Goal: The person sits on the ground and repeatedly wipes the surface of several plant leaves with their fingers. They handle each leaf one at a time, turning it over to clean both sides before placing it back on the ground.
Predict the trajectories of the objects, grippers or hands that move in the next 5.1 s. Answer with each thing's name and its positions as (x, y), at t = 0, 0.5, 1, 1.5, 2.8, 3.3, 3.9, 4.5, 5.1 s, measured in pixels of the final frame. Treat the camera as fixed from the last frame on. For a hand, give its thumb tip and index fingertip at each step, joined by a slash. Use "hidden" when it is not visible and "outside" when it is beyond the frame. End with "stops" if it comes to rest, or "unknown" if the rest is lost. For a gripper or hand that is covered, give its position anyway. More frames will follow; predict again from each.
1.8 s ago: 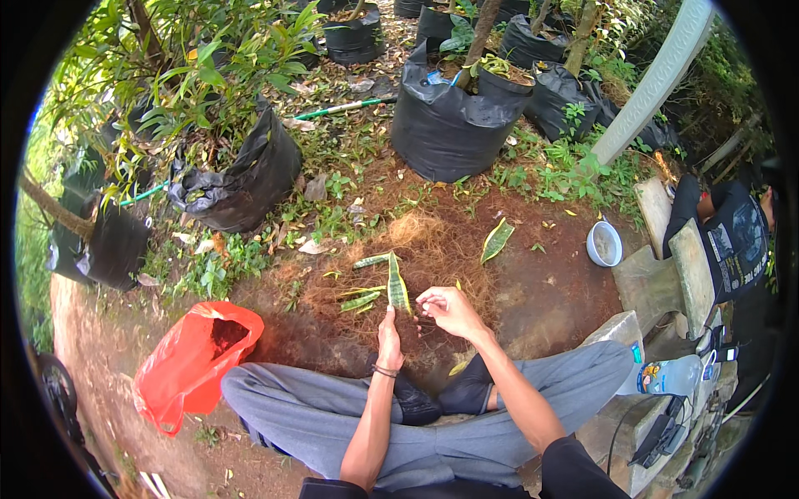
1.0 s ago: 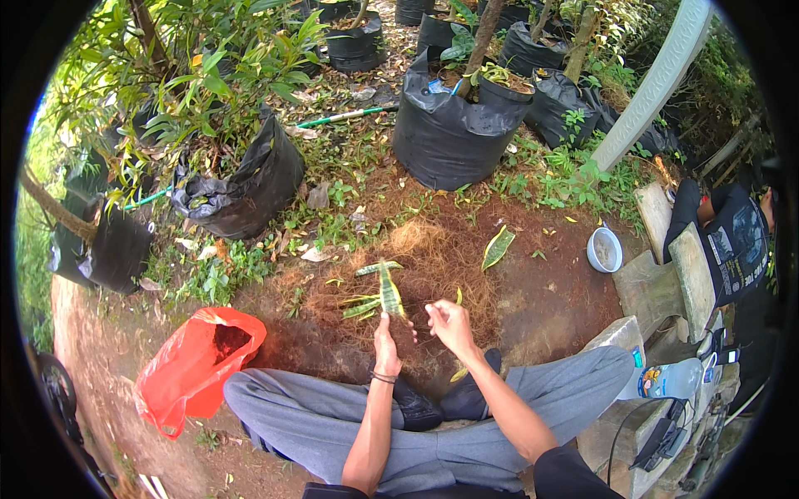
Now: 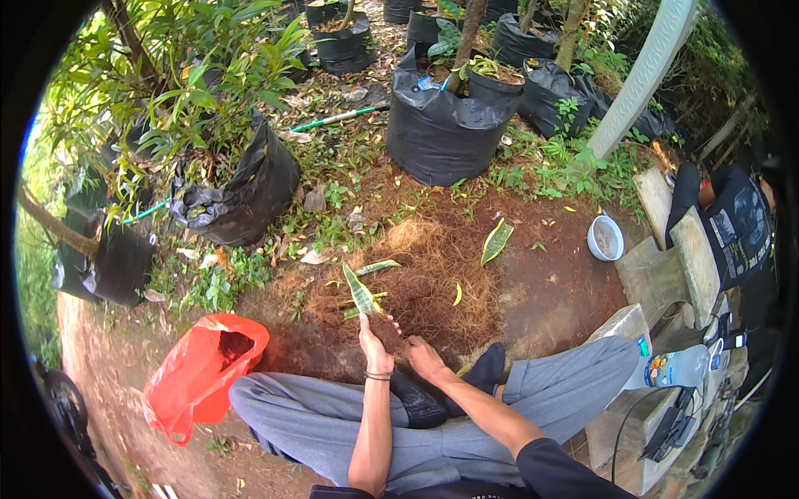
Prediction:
snake plant leaf cutting with soil-packed base: (363, 298) (390, 293) (402, 290) (416, 284) hidden (379, 293) stops
left hand: (359, 313)/(379, 312) (382, 307)/(402, 311) (392, 308)/(413, 310) (405, 315)/(418, 307) unknown
right hand: (410, 354)/(406, 349) (420, 310)/(418, 306) (409, 316)/(409, 310) (406, 293)/(425, 264) (404, 342)/(409, 329) (415, 334)/(414, 330) (413, 339)/(410, 327) (411, 346)/(417, 324) (424, 338)/(423, 328)

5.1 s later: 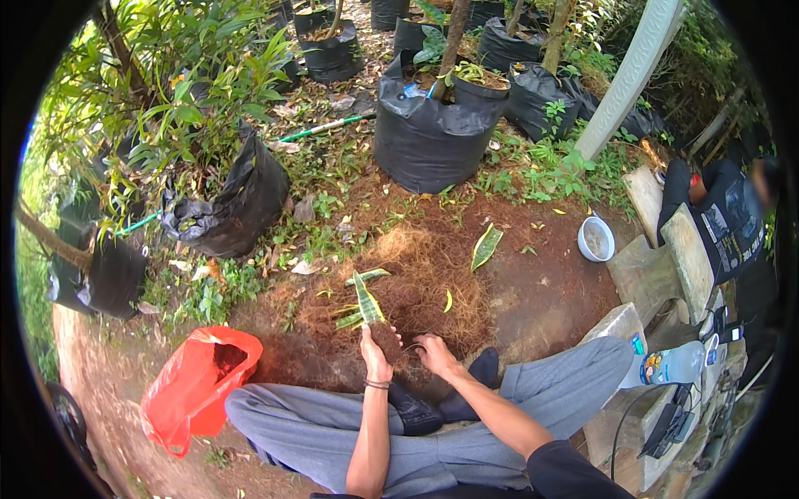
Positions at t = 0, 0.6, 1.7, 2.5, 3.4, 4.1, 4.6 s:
snake plant leaf cutting with soil-packed base: (370, 307) (371, 306) (372, 305) (382, 305) (383, 306) (392, 302) (378, 304)
left hand: (361, 324)/(384, 324) (362, 323)/(385, 324) (364, 321)/(387, 323) (372, 321)/(397, 325) (374, 322)/(398, 326) (381, 321)/(405, 323) (370, 320)/(394, 322)
right hand: (417, 349)/(415, 339) (425, 354)/(417, 347) (453, 287)/(452, 287) (429, 318)/(425, 314) (426, 317)/(428, 318) (406, 326)/(395, 321) (416, 337)/(419, 341)

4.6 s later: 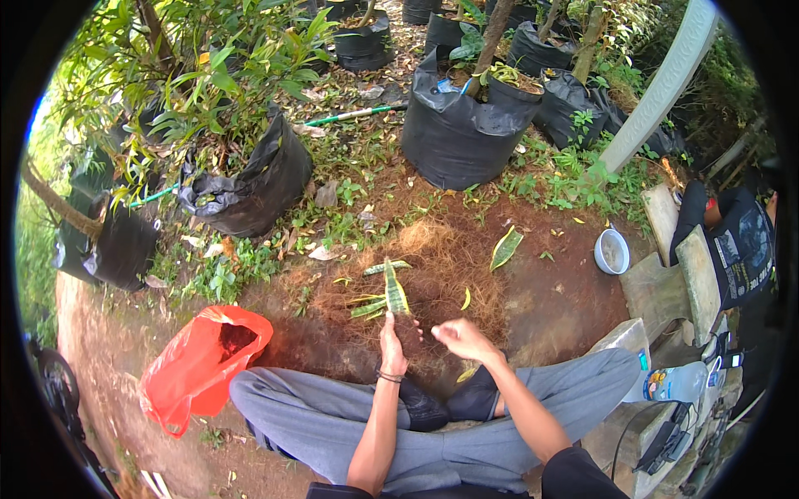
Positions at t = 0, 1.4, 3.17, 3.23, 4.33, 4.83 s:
snake plant leaf cutting with soil-packed base: (396, 296) (375, 296) (376, 301) (376, 301) (383, 295) (392, 296)
left hand: (386, 311)/(409, 316) (369, 313)/(393, 314) (371, 317)/(394, 318) (371, 316)/(394, 317) (376, 311)/(398, 313) (384, 313)/(405, 316)
right hand: (431, 332)/(433, 337) (419, 363)/(419, 347) (425, 362)/(422, 352) (427, 358)/(426, 355) (602, 349)/(595, 334) (422, 343)/(429, 339)

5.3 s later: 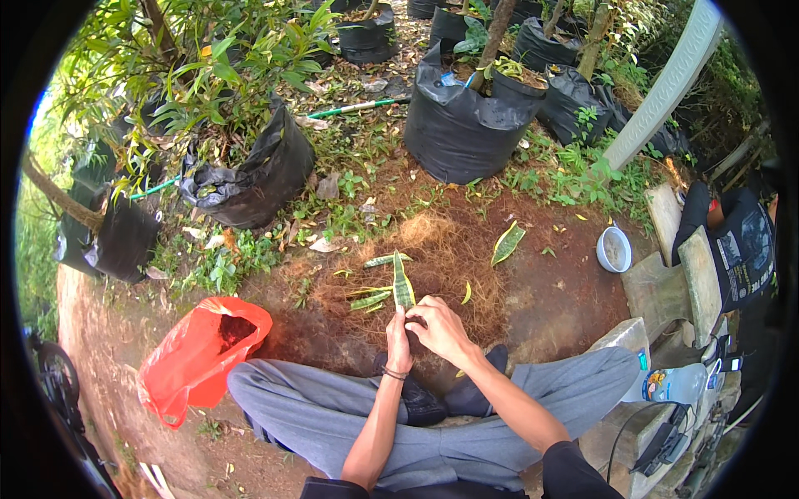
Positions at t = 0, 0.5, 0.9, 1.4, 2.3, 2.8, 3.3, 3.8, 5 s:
right hand: (412, 326)/(412, 317) (424, 317)/(423, 315) (433, 296)/(445, 272) (397, 352)/(410, 309) (399, 350)/(411, 308) (441, 303)/(448, 282) (421, 306)/(419, 296) (440, 309)/(445, 300) (423, 328)/(420, 300)

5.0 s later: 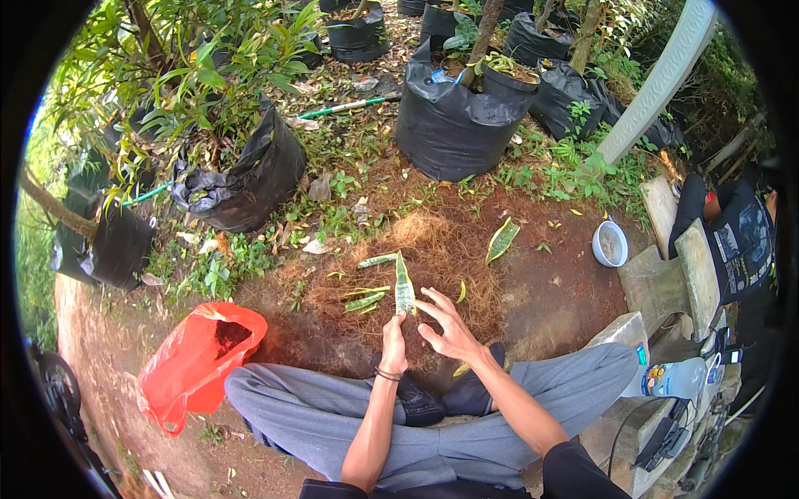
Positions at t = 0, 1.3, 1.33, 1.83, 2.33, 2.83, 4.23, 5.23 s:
snake plant leaf cutting with soil-packed base: (404, 292) (405, 296) (404, 296) (406, 293) (394, 294) (377, 292) (376, 292) (406, 293)
left hand: (399, 312)/(414, 316) (397, 315)/(413, 316) (397, 317)/(413, 318) (402, 310)/(418, 318) (394, 309)/(408, 314) (376, 308)/(395, 310) (372, 307)/(394, 312) (389, 307)/(415, 318)
right hand: (418, 328)/(415, 300) (414, 336)/(411, 311) (415, 335)/(411, 311) (434, 312)/(437, 304) (434, 326)/(436, 300) (419, 356)/(431, 353) (409, 337)/(412, 326) (437, 307)/(436, 303)

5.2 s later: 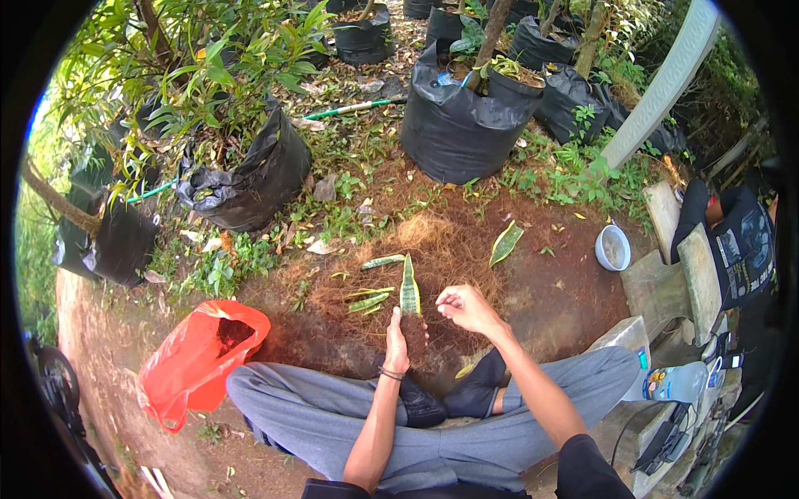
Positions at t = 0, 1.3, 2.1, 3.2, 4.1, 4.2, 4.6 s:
snake plant leaf cutting with soil-packed base: (409, 294) (423, 294) (422, 299) (421, 297) (425, 293) (425, 295) (428, 298)
left hand: (393, 308)/(418, 319) (407, 309)/(429, 320) (413, 315)/(430, 323) (415, 317)/(428, 323) (398, 311)/(424, 305) (401, 313)/(421, 305) (415, 316)/(434, 323)
right hand: (440, 309)/(440, 305) (434, 316)/(428, 314) (420, 319)/(416, 316) (422, 313)/(418, 308) (414, 290)/(440, 261) (413, 295)/(439, 264) (443, 269)/(468, 248)

